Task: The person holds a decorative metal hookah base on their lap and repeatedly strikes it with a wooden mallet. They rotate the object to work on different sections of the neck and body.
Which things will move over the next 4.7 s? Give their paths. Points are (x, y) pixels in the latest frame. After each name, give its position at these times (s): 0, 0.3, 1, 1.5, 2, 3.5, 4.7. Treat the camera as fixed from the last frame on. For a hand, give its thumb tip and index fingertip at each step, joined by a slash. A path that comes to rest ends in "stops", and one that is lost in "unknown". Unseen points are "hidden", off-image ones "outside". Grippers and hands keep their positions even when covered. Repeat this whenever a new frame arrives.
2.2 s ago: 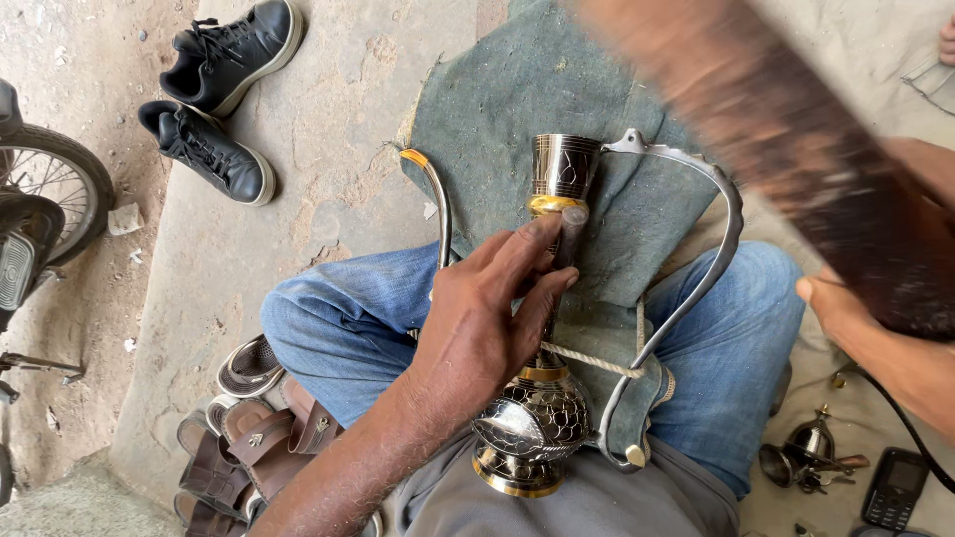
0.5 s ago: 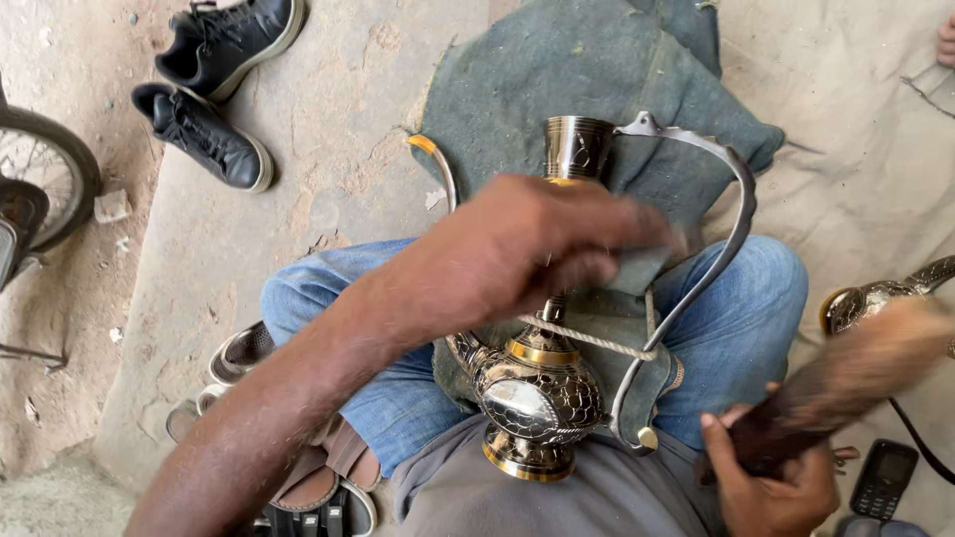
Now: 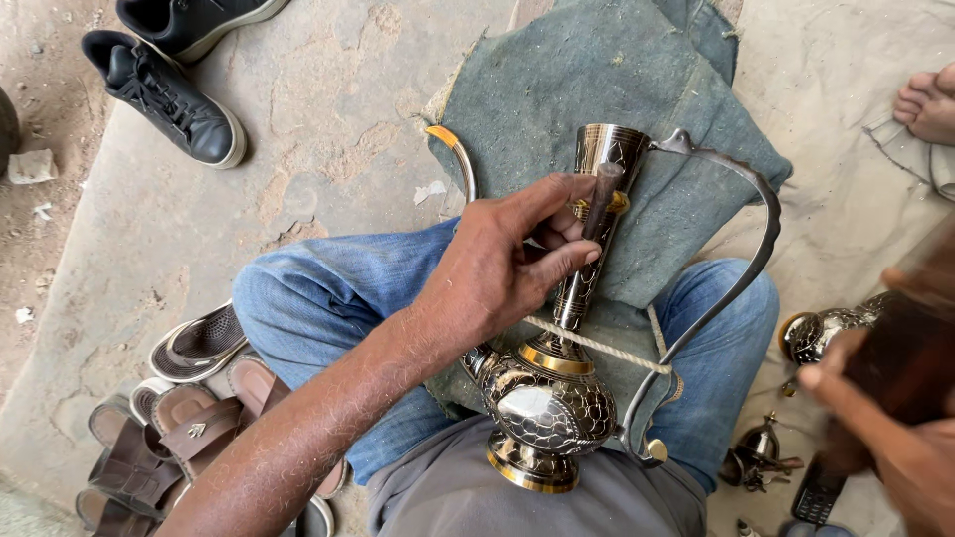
wooden mallet stick: (895, 365) (948, 149) (872, 120) (784, 132) (939, 87) (923, 403) (814, 127)
small metal chisel: (600, 201) (614, 208) (605, 214) (590, 230) (572, 242) (680, 293) (589, 228)
engraved black and gold metal ewer: (567, 321) (568, 315) (571, 325) (570, 330) (572, 340) (564, 348) (563, 322)
left hand: (589, 259)/(598, 183) (596, 260)/(604, 187) (595, 275)/(597, 201) (592, 277)/(579, 206) (588, 283)/(561, 227) (643, 282)/(711, 257) (586, 276)/(582, 209)
right hand: (819, 378)/(836, 363) (847, 276)/(849, 244) (796, 213)/(784, 162) (831, 231)/(819, 180) (849, 243)/(857, 196) (802, 444)/(820, 447) (913, 194)/(954, 199)

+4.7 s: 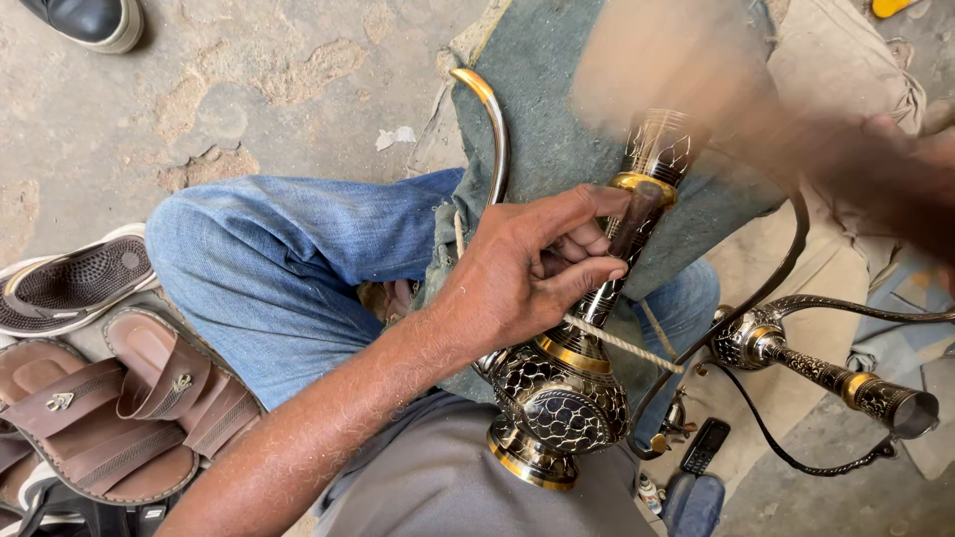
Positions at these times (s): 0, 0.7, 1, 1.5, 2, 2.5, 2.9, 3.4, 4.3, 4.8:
wooden mallet stick: (791, 149) (837, 72) (753, 148) (813, 199) (787, 174) (759, 211) (808, 272) (693, 326) (779, 369) (702, 378)
small metal chisel: (631, 224) (588, 213) (593, 217) (664, 243) (631, 236) (643, 257) (693, 264) (706, 275) (719, 252) (713, 309)
engraved black and gold metal ewer: (588, 316) (588, 314) (586, 321) (584, 349) (583, 338) (591, 360) (591, 368) (580, 372) (564, 315) (565, 317)
left hand: (618, 271)/(629, 203) (600, 265)/(589, 205) (608, 265)/(601, 205) (637, 288)/(666, 219) (614, 286)/(631, 219) (626, 291)/(643, 241) (657, 296)/(703, 246) (666, 279)/(725, 248) (713, 217)/(748, 224) (726, 274)/(702, 278)
right hand: (854, 226)/(881, 234) (841, 164)/(866, 146) (842, 216)/(857, 194) (790, 296)/(799, 269) (776, 272)/(781, 232) (747, 311)/(776, 282) (731, 347)/(764, 340) (683, 424)/(703, 395) (678, 386)/(712, 364) (643, 409)/(668, 405)

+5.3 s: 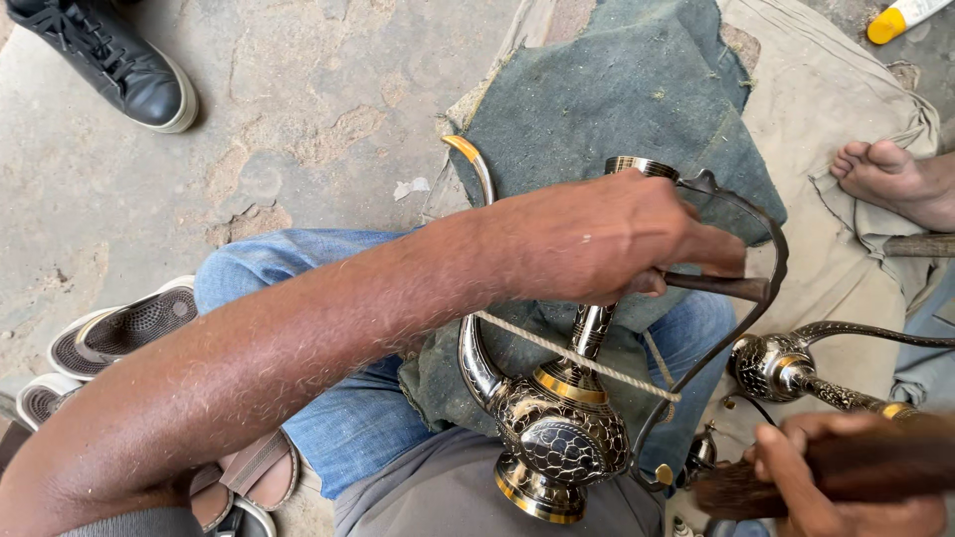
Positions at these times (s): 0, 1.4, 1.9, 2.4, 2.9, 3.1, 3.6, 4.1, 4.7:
wooden mallet stick: (843, 470) outside (847, 246) (800, 263) (841, 352) (823, 370) (762, 378) (784, 449) (843, 487)
small metal chisel: (709, 283) (594, 207) (527, 315) (525, 291) (707, 259) (711, 263) (717, 302) (709, 347) (714, 324)
left hand: (673, 295)/(758, 251) (611, 256)/(590, 198) (517, 352)/(530, 297) (531, 332)/(537, 269) (659, 280)/(727, 240) (662, 267)/(728, 236) (693, 266)/(757, 277) (718, 317)/(740, 340) (691, 314)/(759, 319)
right hand: (762, 431)/(809, 420) (882, 190)/(891, 111) (747, 316)/(796, 302) (698, 311)/(728, 298) (738, 402)/(768, 363) (751, 383)/(778, 365) (706, 431)/(725, 413) (689, 431)/(712, 439) (734, 458)/(743, 452)

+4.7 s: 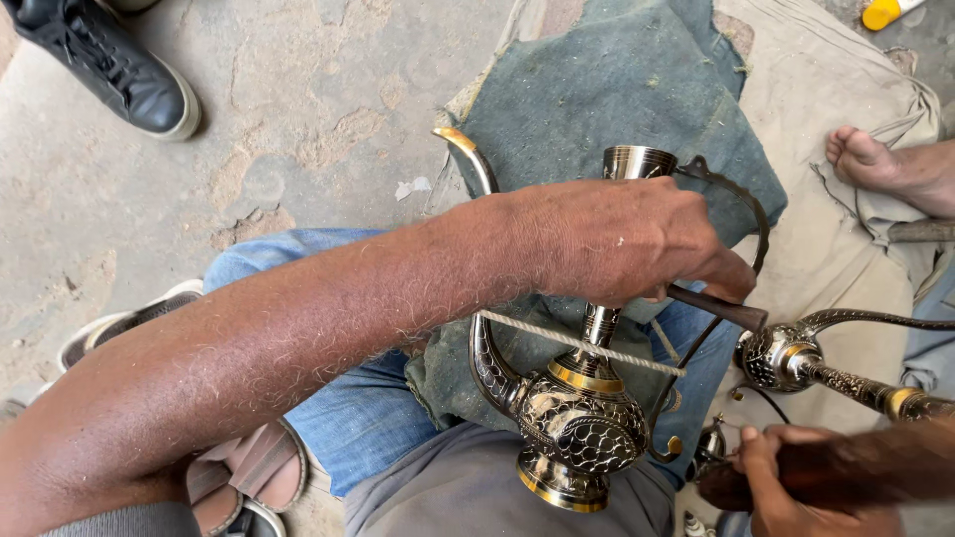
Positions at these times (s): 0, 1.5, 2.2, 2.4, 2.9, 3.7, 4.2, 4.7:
wooden mallet stick: (851, 470) (742, 131) (905, 373) (893, 247) (803, 286) (902, 433) (893, 498) outside
small metal chisel: (713, 306) (589, 209) (706, 236) (704, 223) (704, 254) (713, 311) (688, 270) (678, 276)
left hand: (690, 297)/(757, 299) (603, 261)/(587, 201) (665, 266)/(712, 206) (662, 261)/(709, 202) (654, 264)/(718, 225) (671, 319)/(749, 288) (674, 294)/(718, 247) (655, 301)/(710, 257)
right hand: (740, 444)/(750, 439) (824, 184)/(816, 136) (834, 308)/(859, 245) (800, 314)/(840, 254) (776, 363)/(809, 313) (789, 450)/(815, 454) (821, 475)/(868, 445) (888, 455)/(917, 423)

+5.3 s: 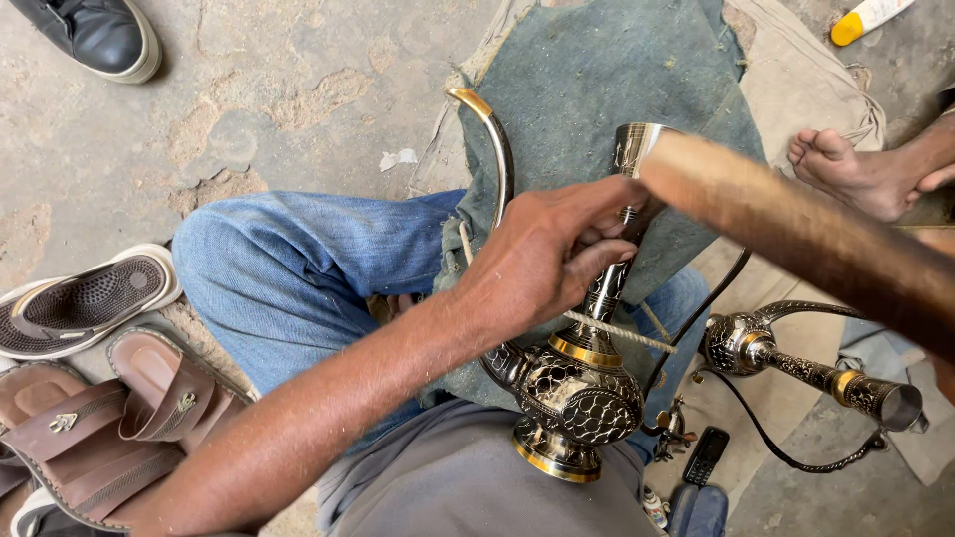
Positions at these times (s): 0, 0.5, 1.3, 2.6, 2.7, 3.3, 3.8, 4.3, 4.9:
wooden mallet stick: (813, 239) (769, 140) hidden (903, 462) (850, 432) (870, 523) (933, 509) (893, 267) (835, 71)
small metal chisel: (642, 219) (601, 195) (678, 214) (710, 295) (705, 304) (682, 321) (671, 214) (670, 240) (610, 204)
left hand: (633, 255)/(658, 193) (613, 241)/(595, 202) (658, 258)/(685, 195) (656, 310)/(728, 280) (657, 314)/(730, 290) (652, 309)/(702, 314) (653, 261)/(694, 196) (648, 273)/(687, 214) (620, 255)/(612, 201)
right hand: (845, 310)/(878, 266) (815, 181)/(840, 116) (861, 297)/(912, 244) (783, 459)/(806, 457) (788, 466)/(823, 463) (815, 442)/(851, 454) (874, 451)/(942, 404) (915, 329)/(928, 349) (850, 176)/(881, 175)

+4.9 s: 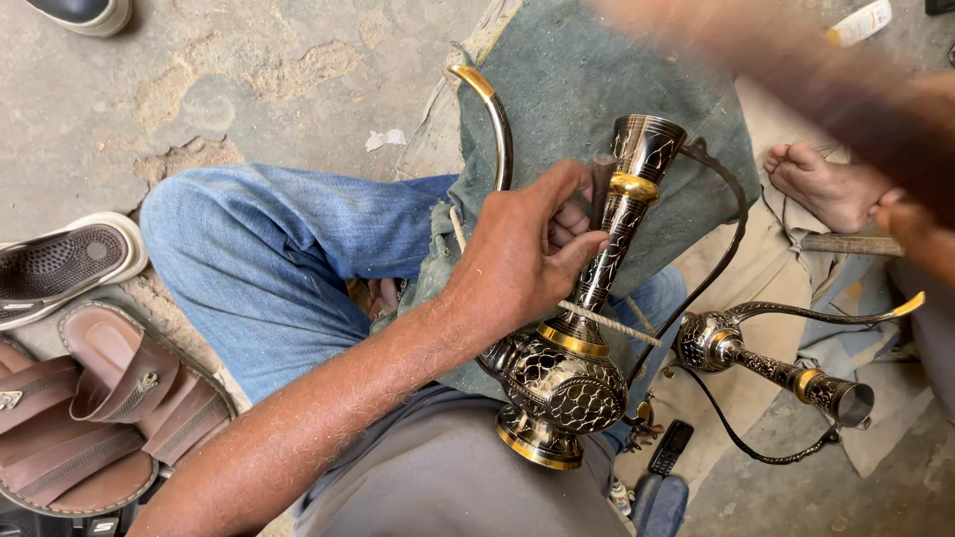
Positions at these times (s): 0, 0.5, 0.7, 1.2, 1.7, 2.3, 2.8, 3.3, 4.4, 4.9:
wooden mallet stick: (813, 82) (776, 141) (820, 191) (922, 309) (892, 372) (874, 462) (896, 291) (888, 306) (931, 21) outside
small metal chisel: (600, 194) (608, 191) (665, 223) (689, 247) (692, 278) (685, 264) (673, 248) (673, 266) (585, 196) (581, 178)
engraved black and gold metal ewer: (585, 301) (588, 301) (580, 319) (583, 314) (580, 313) (578, 321) (583, 313) (584, 313) (589, 301) (588, 299)
left hand: (607, 245)/(602, 191) (616, 241)/(610, 189) (641, 261)/(670, 195) (655, 274)/(711, 214) (647, 302)/(719, 258) (660, 283)/(711, 250) (640, 273)/(693, 218) (640, 287)/(690, 245) (600, 244)/(571, 215) (601, 223)/(573, 187)
right hand: (820, 183)/(848, 185) (800, 192)/(838, 180) (825, 312)/(864, 300) (829, 407)/(867, 375) (804, 430)/(826, 432) (812, 437)/(825, 410) (859, 362)/(873, 356) (857, 372)/(882, 344) (864, 183)/(871, 172) (856, 248)/(860, 242)

